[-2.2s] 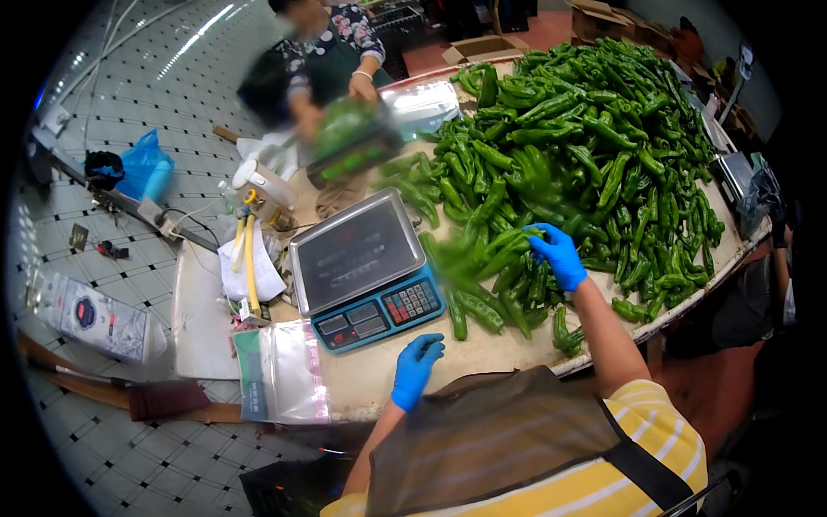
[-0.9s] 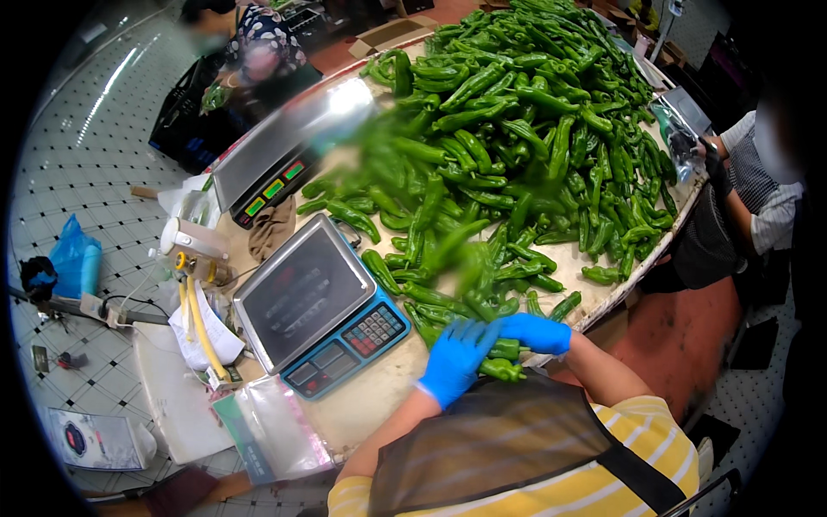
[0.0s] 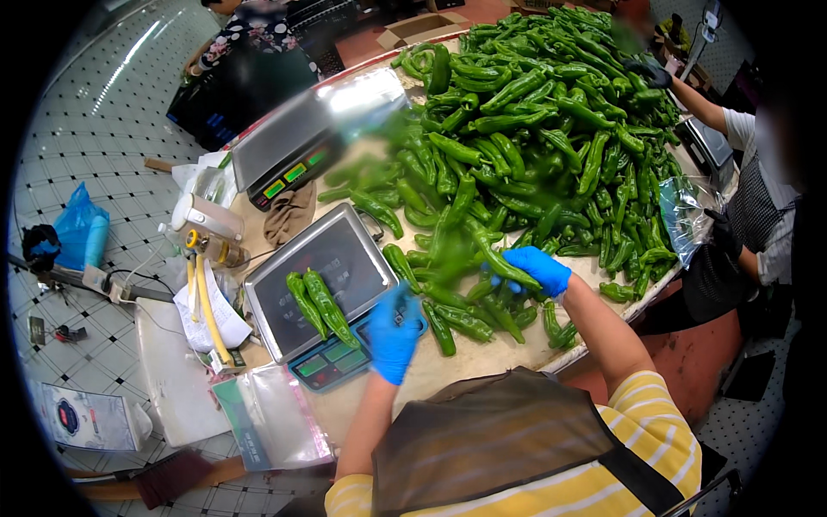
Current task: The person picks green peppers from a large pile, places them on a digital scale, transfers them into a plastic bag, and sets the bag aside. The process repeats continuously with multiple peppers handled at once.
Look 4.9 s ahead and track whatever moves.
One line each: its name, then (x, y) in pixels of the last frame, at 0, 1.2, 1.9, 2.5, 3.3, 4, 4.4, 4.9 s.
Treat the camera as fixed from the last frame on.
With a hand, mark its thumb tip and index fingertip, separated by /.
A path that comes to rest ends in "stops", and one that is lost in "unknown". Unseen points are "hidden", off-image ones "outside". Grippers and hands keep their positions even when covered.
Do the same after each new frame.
bunch of three green peppers: hidden (446, 302) (456, 304) (435, 304) (422, 309) (329, 251) (295, 262) (295, 262)
left hand: (413, 303)/(396, 281) (452, 299)/(455, 275) (441, 293)/(463, 273) (422, 285)/(458, 276) (472, 330)/(440, 290) (387, 276)/(335, 244) (444, 272)/(441, 260) (446, 287)/(432, 274)
right hand: (501, 253)/(489, 269) (493, 219)/(497, 203) (518, 245)/(506, 254) (512, 212)/(515, 191) (473, 281)/(480, 299) (501, 237)/(491, 238) (462, 264)/(462, 263) (483, 194)/(484, 188)

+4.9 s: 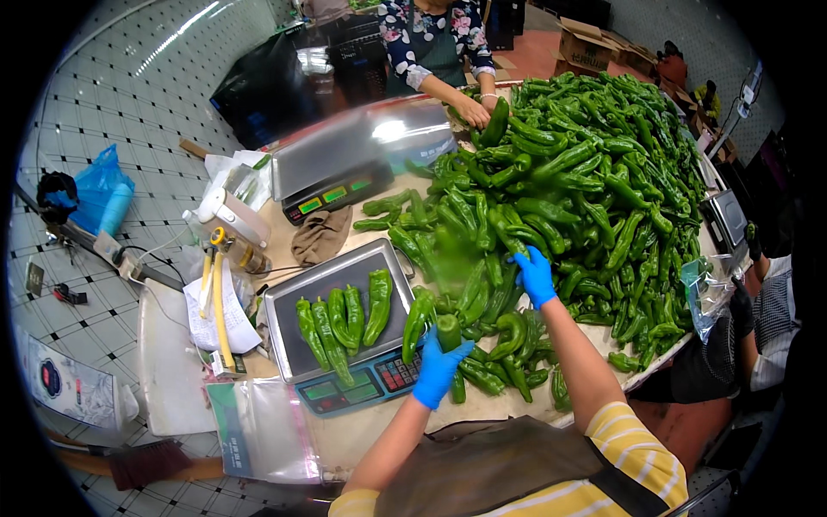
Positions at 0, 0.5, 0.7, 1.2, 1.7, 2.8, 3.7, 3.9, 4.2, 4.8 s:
handful of slender green peppers: (426, 324) (435, 325) (422, 310) (410, 301) (380, 310) stops
long green pepper: hidden hidden hidden hidden hidden (520, 121) (453, 345) (461, 366) (420, 357) (410, 352)
left hand: (471, 340)/(459, 324) (471, 346)/(462, 316) (429, 323)/(404, 298) (427, 318)/(393, 284) (480, 339)/(464, 316) (421, 381)/(412, 358) (440, 386)/(443, 362) (431, 381)/(430, 353) (423, 382)/(408, 361) (402, 381)/(419, 372)
right hand: (518, 254)/(519, 247) (498, 311)/(499, 305) (493, 277)/(507, 263) (529, 302)/(522, 303) (488, 350)/(482, 337) (514, 146)/(512, 149) (462, 343)/(450, 339) (431, 286)/(433, 291) (414, 258)/(421, 242) (449, 274)/(452, 262)

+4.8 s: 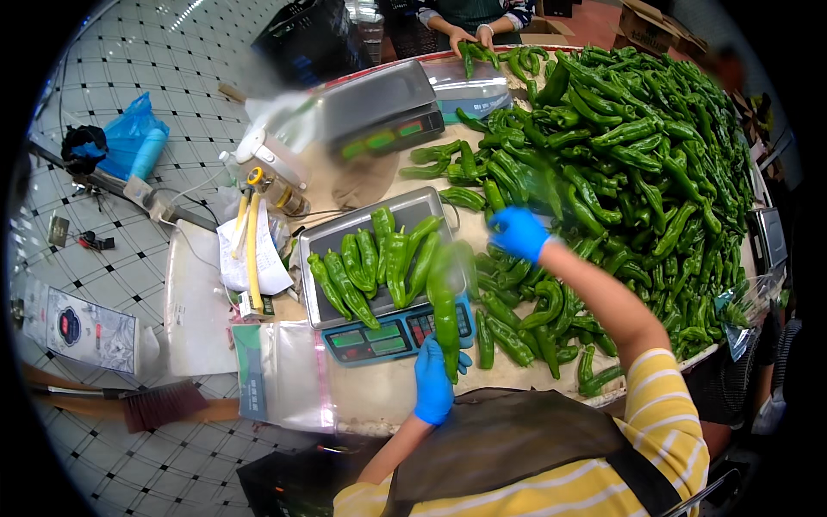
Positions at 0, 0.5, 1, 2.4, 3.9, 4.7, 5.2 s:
long green pepper: (445, 310) (438, 325) (446, 333) (460, 348) (408, 284) (377, 266) (376, 272)
left hand: (433, 340)/(452, 333) (425, 351)/(441, 342) (436, 348)/(451, 338) (465, 366)/(461, 348) (428, 316)/(396, 292) (399, 304)/(388, 284) (471, 371)/(473, 360)
right hand: (493, 233)/(498, 221) (599, 124)/(599, 131) (545, 301)/(550, 275) (571, 342)/(581, 325) (510, 312)/(501, 287) (542, 351)/(543, 338) (517, 366)/(524, 347)

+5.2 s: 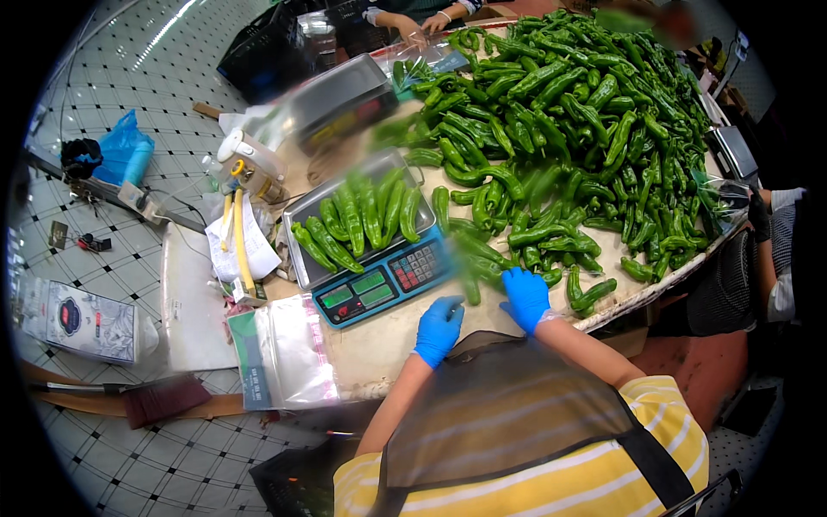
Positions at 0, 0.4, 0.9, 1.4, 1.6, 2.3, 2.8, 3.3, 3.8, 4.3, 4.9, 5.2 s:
thick green pepper: (491, 274) (500, 280) (494, 306) (464, 292) (436, 276) (354, 219) (368, 215) stops
clear plastic bag with green label: (283, 353) (283, 353) (283, 353) (283, 353) (283, 353) (283, 353) (282, 356) (278, 356) (284, 360) (336, 371) (363, 357) (361, 354)
left hand: (460, 308)/(460, 298) (460, 314)/(459, 301) (485, 325)/(486, 291) (464, 313)/(470, 291) (425, 286)/(438, 269) (386, 254)/(369, 243) (333, 360)/(322, 363) (323, 350)/(316, 356) (351, 362)/(340, 368) (380, 365)/(361, 342) (397, 378)/(377, 351) (398, 389)/(372, 353)
right hand: (505, 300)/(507, 279) (524, 277)/(522, 285) (516, 278)/(515, 304) (498, 274)/(481, 306) (495, 281)/(482, 306) (482, 305)/(477, 316) (441, 330)/(440, 337) (405, 344)/(406, 350) (342, 342)/(350, 343) (384, 338)/(385, 349) (416, 390)/(413, 381) (399, 369)/(383, 356)

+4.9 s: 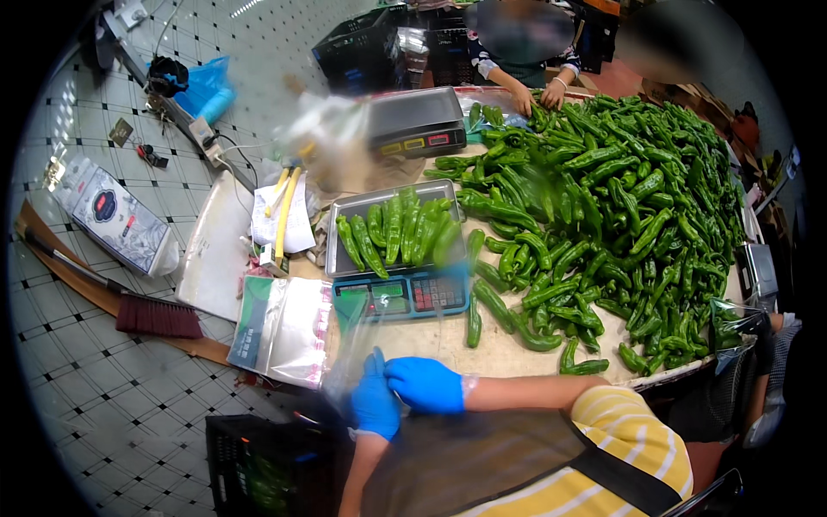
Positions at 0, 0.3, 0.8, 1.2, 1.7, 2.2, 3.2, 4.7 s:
handful of slender green peppers: (433, 234) (433, 234) (433, 234) (433, 234) (433, 234) (433, 234) (415, 211) (346, 345)
clear plastic bag with green label: (362, 349) (359, 349) (337, 350) (305, 357) (315, 330) (308, 344) (315, 351) (335, 380)
left hand: (383, 380)/(375, 350) (380, 389)/(370, 349) (389, 399)/(393, 360) (350, 383)/(344, 346) (364, 377)/(362, 343) (366, 375)/(367, 338) (371, 375)/(373, 347) (399, 408)/(398, 368)
right hand: (396, 396)/(396, 387) (387, 374)/(377, 358) (339, 384)/(304, 353) (469, 258)/(472, 251) (530, 212)/(540, 217) (563, 130)/(577, 129) (415, 245)/(431, 188) (351, 362)/(329, 346)

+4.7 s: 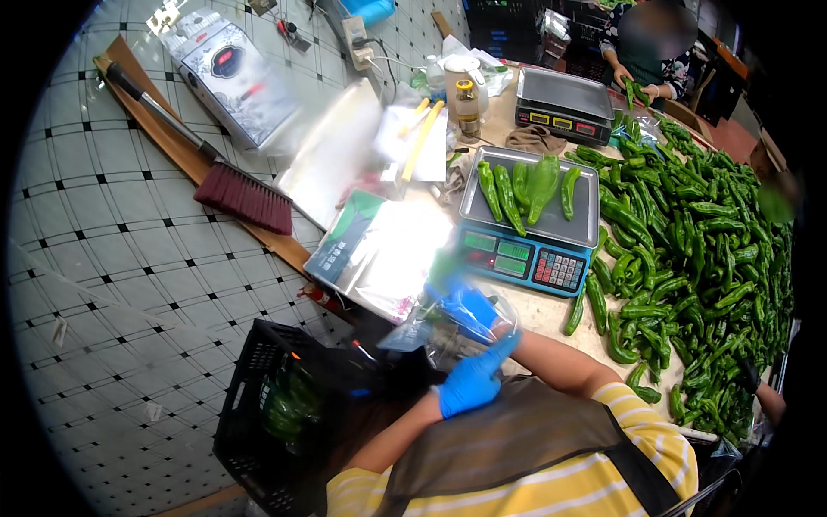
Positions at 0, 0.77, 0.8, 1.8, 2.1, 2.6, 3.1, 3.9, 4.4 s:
pair of green peppers: (499, 194) (499, 194) (499, 194) (499, 194) (499, 194) (499, 194) (499, 194) (562, 158) (526, 239)
bunch of three green peppers: (535, 185) (534, 178) (533, 178) (546, 209) (529, 339) (459, 320) (439, 302) (444, 301) (434, 304)
handful of slender green peppers: (446, 291) (455, 301) (453, 301) (454, 304) (460, 315) hidden hidden hidden hidden
clear plastic bag with green label: (442, 323) (447, 303) (445, 303) (445, 311) (448, 312) (438, 312) (435, 300) (455, 303) (440, 305)
left hand: (492, 372)/(512, 330) (477, 349)/(488, 307) (477, 350)/(488, 308) (477, 357)/(489, 333) (471, 345)/(477, 301) (489, 352)/(497, 309) (473, 344)/(480, 304) (474, 353)/(487, 309) (468, 350)/(487, 315)
right hand: (443, 309)/(428, 286) (513, 191)/(559, 164) (513, 192)/(557, 163) (544, 245)/(547, 207) (537, 372)/(529, 318) (477, 334)/(471, 298) (459, 331)/(446, 306) (551, 181)/(584, 157) (541, 280)/(536, 231)

